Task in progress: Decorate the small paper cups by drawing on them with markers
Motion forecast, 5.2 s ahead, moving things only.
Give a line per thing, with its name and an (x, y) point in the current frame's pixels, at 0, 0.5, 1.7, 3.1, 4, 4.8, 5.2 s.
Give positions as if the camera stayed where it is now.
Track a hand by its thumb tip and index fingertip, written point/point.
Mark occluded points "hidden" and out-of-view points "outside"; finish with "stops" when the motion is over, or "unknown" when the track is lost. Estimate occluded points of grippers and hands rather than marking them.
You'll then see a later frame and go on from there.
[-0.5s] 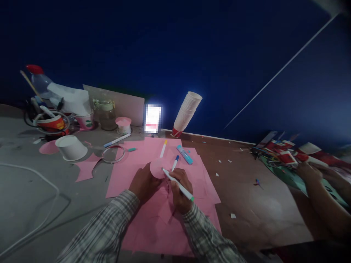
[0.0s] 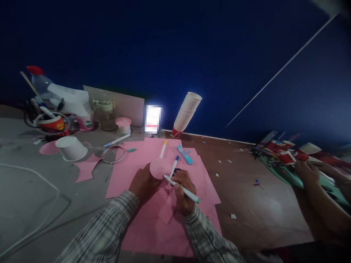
white marker with green end: (183, 190) (180, 186) (180, 188) (181, 183) (183, 185) (182, 188) (181, 188)
right hand: (178, 183)/(170, 181) (174, 181)/(168, 177) (174, 182)/(168, 178) (177, 176)/(170, 174) (178, 179)/(170, 176) (175, 181)/(169, 177) (177, 182)/(170, 178)

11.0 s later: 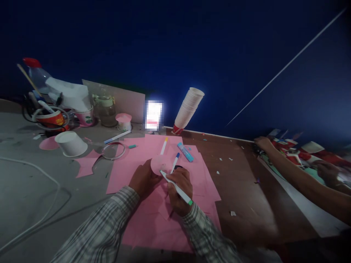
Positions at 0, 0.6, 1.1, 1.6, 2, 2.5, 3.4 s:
white marker with green end: (177, 188) (183, 189) (188, 176) (184, 175) (186, 180) (182, 184) (183, 183)
right hand: (170, 182)/(165, 178) (176, 183)/(171, 178) (183, 171)/(181, 160) (177, 170)/(176, 159) (183, 175)/(174, 167) (177, 180)/(170, 171) (179, 186)/(174, 169)

